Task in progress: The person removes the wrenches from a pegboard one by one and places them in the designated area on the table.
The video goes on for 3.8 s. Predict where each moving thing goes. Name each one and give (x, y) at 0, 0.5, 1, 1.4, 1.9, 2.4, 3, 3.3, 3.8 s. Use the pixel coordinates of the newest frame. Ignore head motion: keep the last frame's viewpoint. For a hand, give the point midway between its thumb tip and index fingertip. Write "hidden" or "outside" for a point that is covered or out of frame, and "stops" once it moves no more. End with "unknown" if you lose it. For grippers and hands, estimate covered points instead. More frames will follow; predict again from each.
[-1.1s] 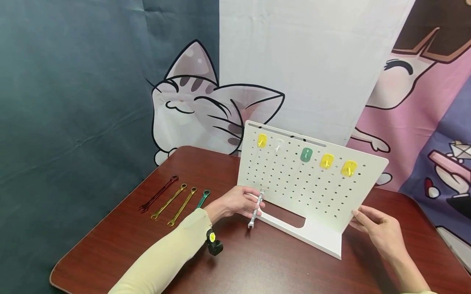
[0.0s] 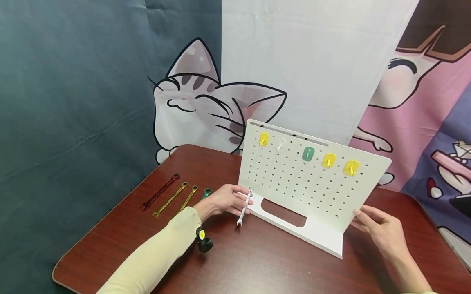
silver wrench: (245, 207) (238, 207) (232, 206) (227, 208) (220, 208) (215, 209) stops
left hand: (250, 202) (243, 201) (236, 202) (231, 201) (223, 203) (218, 204) (215, 204) stops

